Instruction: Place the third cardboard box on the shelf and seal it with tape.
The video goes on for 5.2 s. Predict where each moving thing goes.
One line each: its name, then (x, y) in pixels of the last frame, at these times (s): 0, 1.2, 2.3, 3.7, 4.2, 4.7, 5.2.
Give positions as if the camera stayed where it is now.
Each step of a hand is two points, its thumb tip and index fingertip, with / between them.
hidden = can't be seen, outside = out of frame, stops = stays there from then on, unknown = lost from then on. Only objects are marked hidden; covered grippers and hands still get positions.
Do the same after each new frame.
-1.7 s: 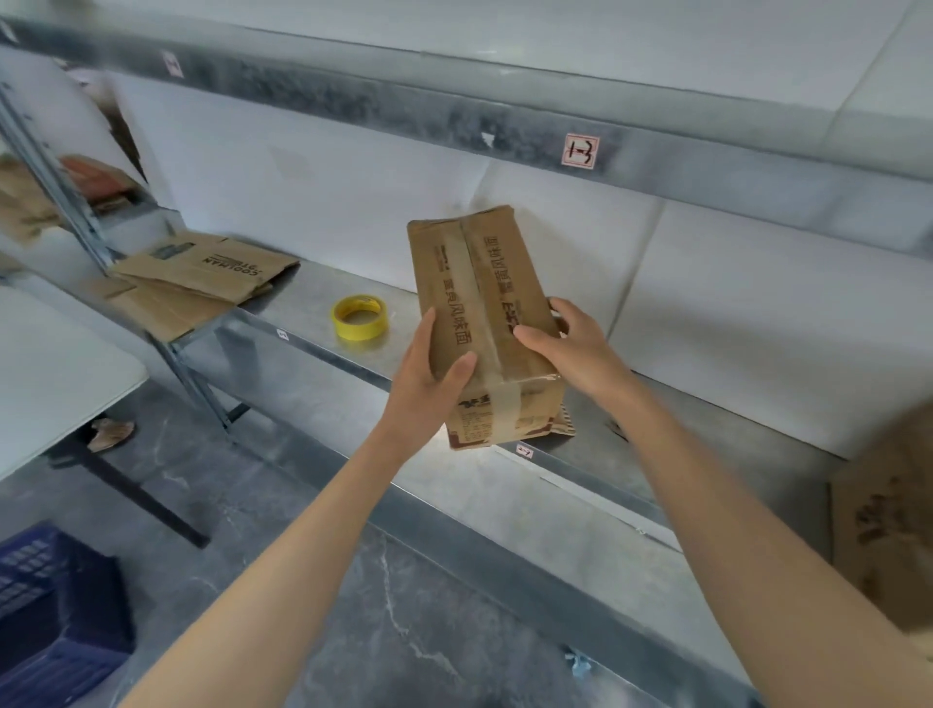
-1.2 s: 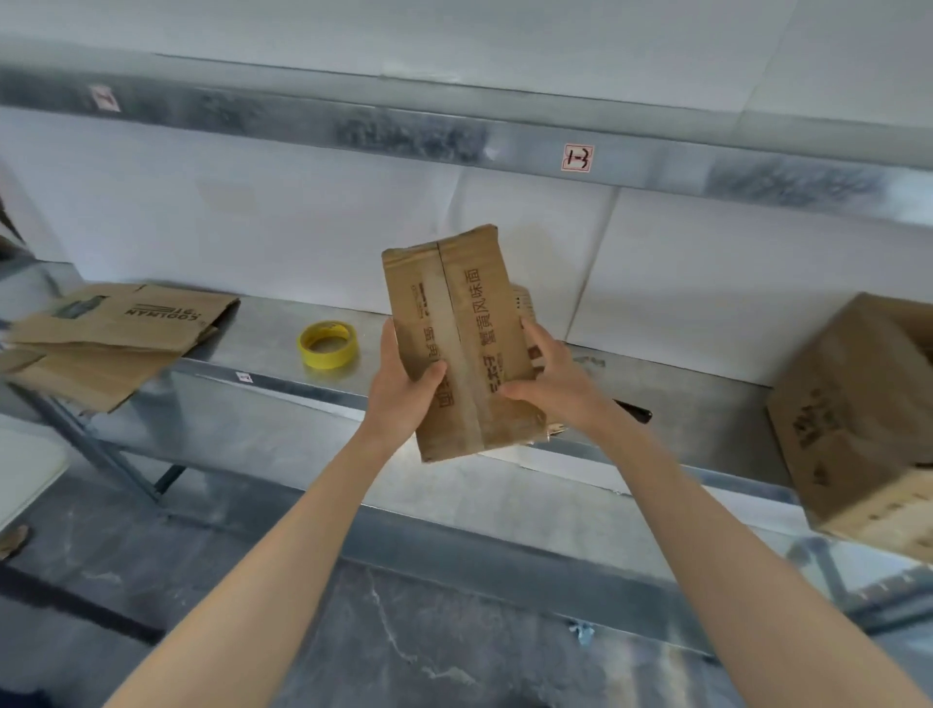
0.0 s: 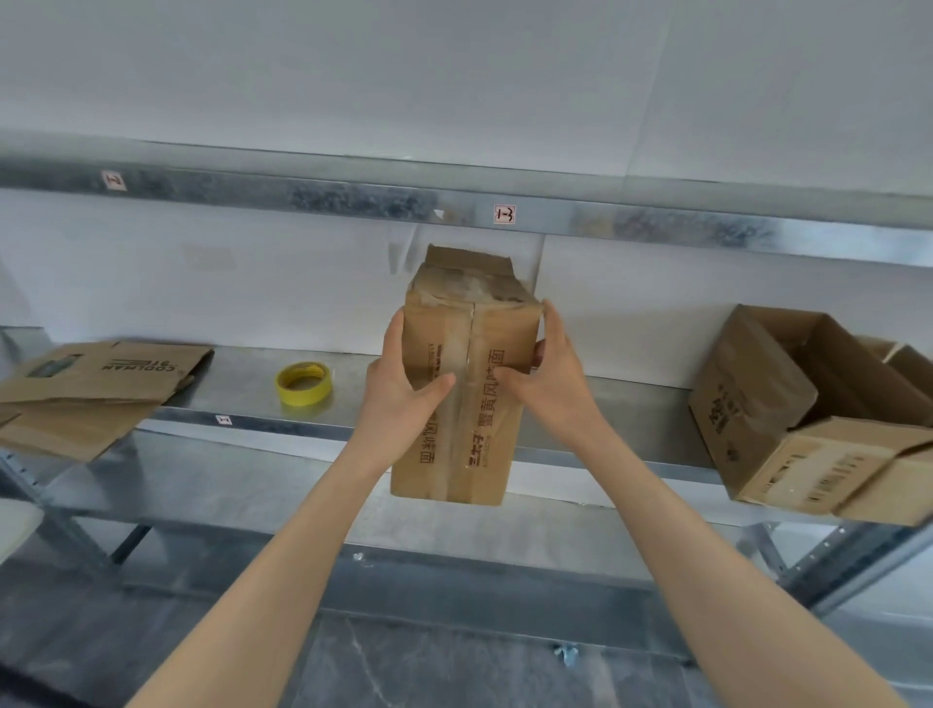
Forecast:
tall cardboard box with Chinese print: (461, 380) (451, 352) stops
yellow tape roll: (303, 384) (303, 384) (303, 384) (219, 354) (305, 333) (320, 362) (329, 345)
left hand: (455, 369)/(408, 304) (437, 380)/(389, 329) (296, 406)/(296, 380) (241, 340)/(196, 365) (326, 314)/(286, 339) (338, 315)/(289, 345) (352, 325)/(310, 337)
right hand: (496, 366)/(541, 292) (474, 389)/(495, 338) (329, 417)/(345, 391) (293, 312)/(289, 313) (432, 265)/(437, 271) (516, 295)/(521, 300) (535, 327)/(539, 331)

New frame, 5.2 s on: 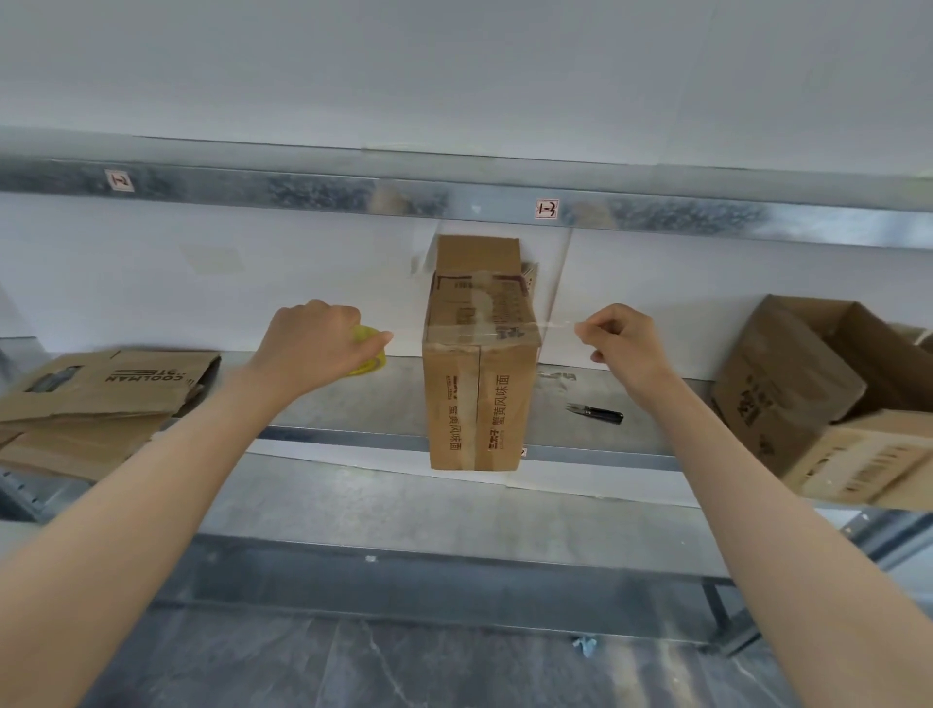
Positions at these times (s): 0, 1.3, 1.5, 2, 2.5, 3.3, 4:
tall cardboard box with Chinese print: (480, 355) (480, 355) (480, 355) (480, 355) (500, 351) (483, 349) (474, 341)
yellow tape roll: (360, 352) (402, 364) (400, 369) (412, 362) (432, 356) (422, 373) (403, 396)
small black snips: (596, 413) (591, 407) (587, 413) (582, 365) (548, 345) (477, 304) (427, 392)
left hand: (387, 331)/(343, 345) (414, 348)/(396, 379) (412, 352)/(395, 382) (426, 344)/(407, 373) (436, 361)/(438, 369) (437, 365)/(444, 376) (431, 371)/(436, 381)
right hand: (577, 326)/(583, 331) (593, 414)/(599, 393) (597, 426)/(601, 419) (601, 369)/(595, 375) (457, 300)/(496, 291) (475, 301)/(497, 294) (437, 393)/(433, 421)

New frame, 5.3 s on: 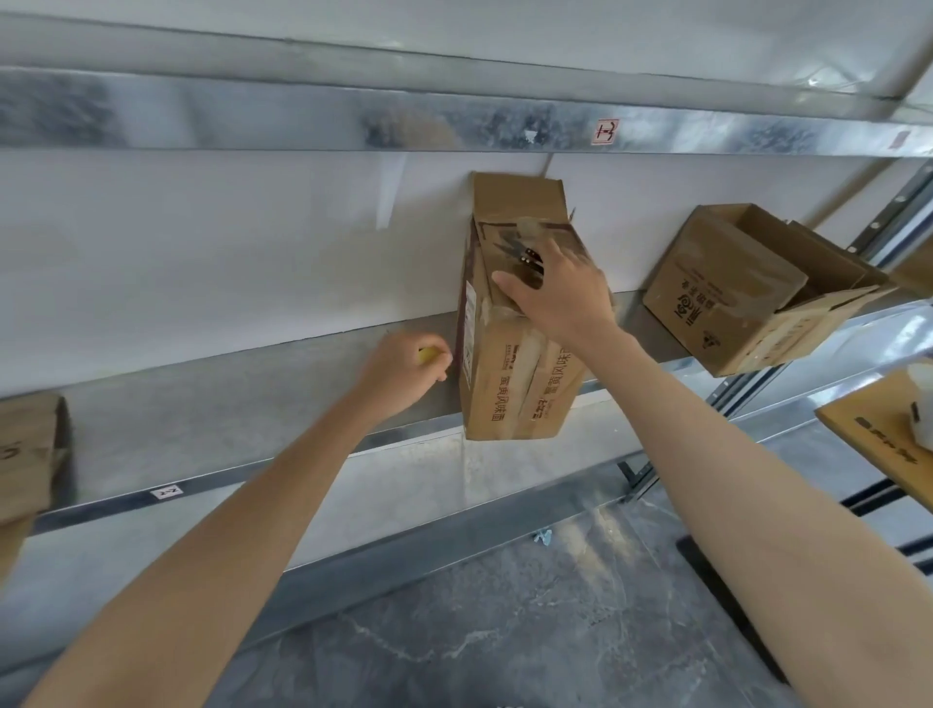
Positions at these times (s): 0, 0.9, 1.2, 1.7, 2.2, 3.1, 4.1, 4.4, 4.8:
tall cardboard box with Chinese print: (520, 318) (516, 307) (529, 307) (542, 307) (546, 307) (557, 293) stops
yellow tape roll: (426, 356) (323, 405) (342, 413) stops
small black snips: (523, 257) (527, 254) (540, 249) (567, 261) (579, 254) (598, 318) (571, 367) stops
left hand: (445, 351)/(454, 363) (400, 392)/(384, 357) (516, 331)/(496, 306) (456, 327)/(463, 344) (491, 364)/(481, 325) (537, 272)/(513, 268) (552, 270)/(512, 268) (556, 259)/(519, 271) (542, 277)/(516, 272)
right hand: (497, 270)/(528, 248) (504, 266)/(511, 242) (524, 261)/(517, 256) (542, 277)/(524, 258) (545, 263)/(531, 255) (585, 323)/(584, 330) (599, 263)/(575, 259) (573, 256)/(547, 256) (581, 275)/(563, 261)

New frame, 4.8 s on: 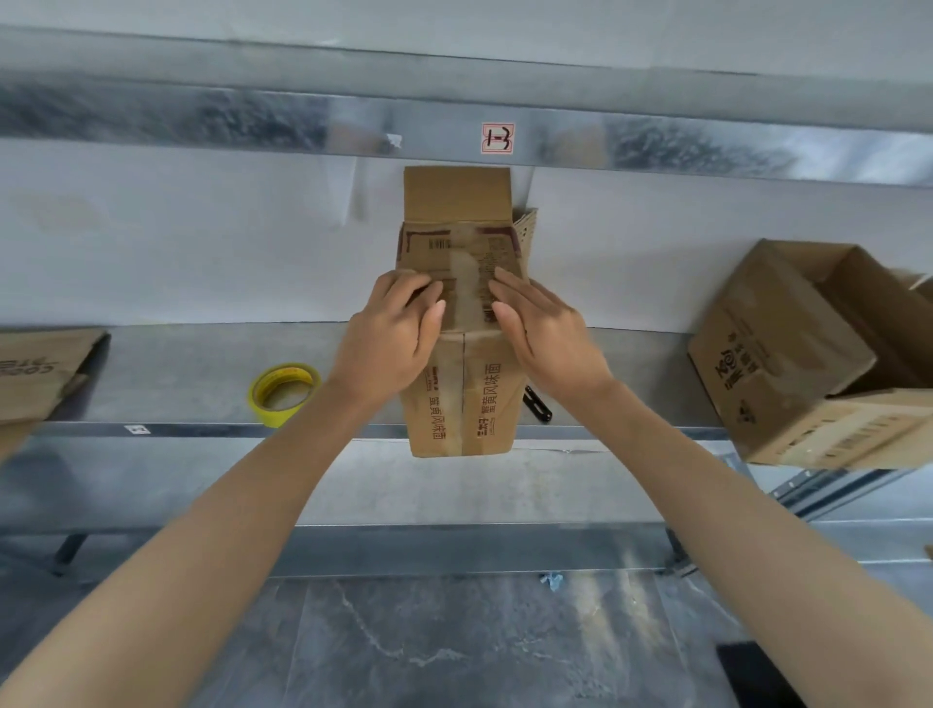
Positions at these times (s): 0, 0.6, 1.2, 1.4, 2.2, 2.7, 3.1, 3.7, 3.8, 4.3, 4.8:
tall cardboard box with Chinese print: (464, 318) (466, 317) (472, 316) (471, 318) (472, 339) (443, 327) (448, 394) (469, 394) (470, 395) (488, 383) (637, 361)
left hand: (436, 300)/(430, 290) (436, 344)/(438, 277) (434, 345)/(437, 282) (435, 340)/(435, 281) (409, 313)/(365, 272) (410, 433)/(363, 340) (405, 472)/(426, 437) (445, 430)/(382, 371) (448, 427)/(390, 352) (380, 389)/(396, 337) (610, 375)/(614, 302)
right hand: (497, 305)/(495, 286) (495, 343)/(491, 280) (491, 342)/(485, 278) (486, 333)/(486, 278) (483, 341)/(524, 290) (503, 448)/(535, 346) (537, 472)/(509, 452) (543, 421)/(542, 424) (563, 416)/(556, 388) (610, 432)/(596, 355) (825, 399)/(820, 322)

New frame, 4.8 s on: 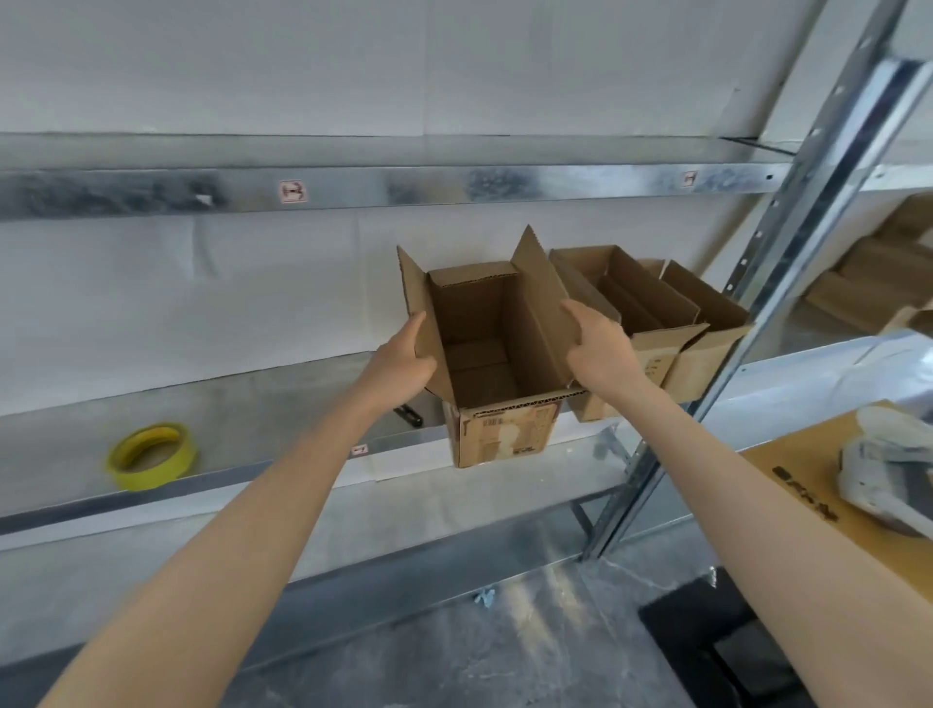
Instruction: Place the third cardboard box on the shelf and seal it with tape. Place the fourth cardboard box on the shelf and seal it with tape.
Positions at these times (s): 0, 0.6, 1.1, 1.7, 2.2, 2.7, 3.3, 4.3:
tall cardboard box with Chinese print: (491, 362) (526, 351) (534, 347) (537, 338) stops
left hand: (428, 360)/(424, 304) (493, 323)/(478, 284) (502, 295)/(478, 271) (79, 389)/(68, 365) outside outside outside outside
right hand: (577, 346)/(564, 294) (616, 312)/(592, 286) (594, 295)/(591, 252) (279, 337)/(284, 292) outside outside outside outside

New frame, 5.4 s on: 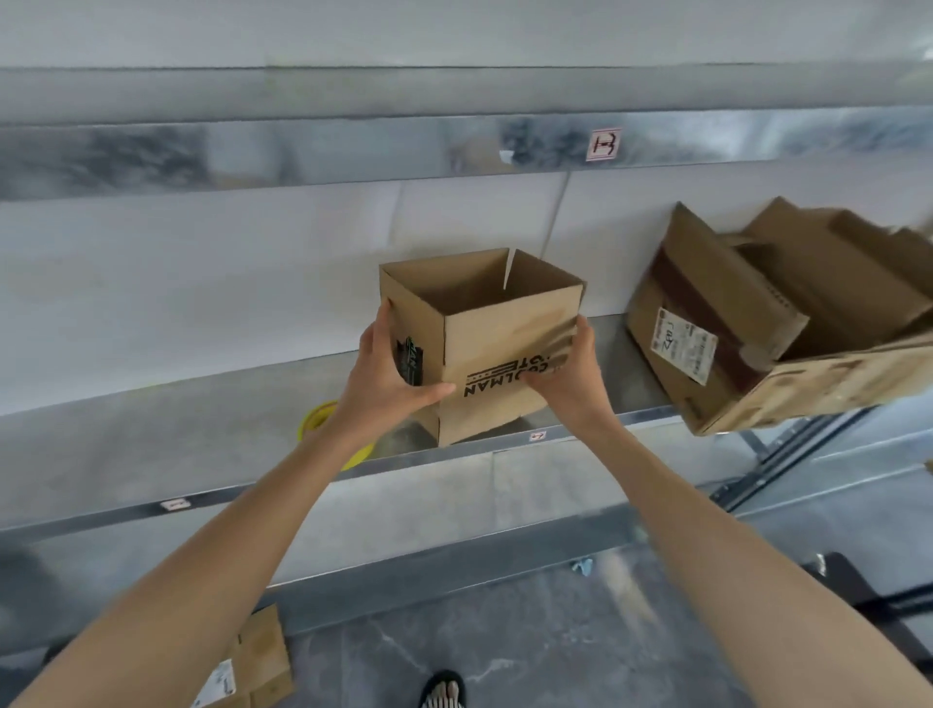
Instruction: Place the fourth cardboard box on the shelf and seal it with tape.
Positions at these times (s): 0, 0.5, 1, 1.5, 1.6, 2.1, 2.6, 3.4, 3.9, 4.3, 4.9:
yellow tape roll: (334, 435) (334, 435) (334, 435) (334, 435) (334, 435) (334, 435) (334, 435) (334, 435) (338, 434) (382, 322) (466, 324)
COOLMAN cardboard box: (478, 346) (488, 340) (501, 345) (493, 353) (493, 353) (485, 357) (489, 361) (479, 370) (479, 369) (482, 368) (498, 377)
left hand: (457, 386)/(393, 294) (470, 363)/(429, 298) (437, 321)/(428, 308) (446, 327)/(451, 333) (449, 326)/(433, 329) (446, 339)/(405, 302) (444, 342)/(437, 317) (427, 346)/(433, 331) (345, 470)/(339, 459) (397, 351)/(394, 347) (470, 330)/(466, 338)
right hand: (520, 370)/(562, 314) (517, 349)/(558, 303) (546, 322)/(551, 299) (538, 314)/(528, 324) (539, 313)/(527, 334) (518, 332)/(537, 316) (516, 330)/(537, 287) (460, 354)/(454, 327) (461, 351)/(454, 330) (469, 354)/(464, 315) (486, 317)/(485, 316)

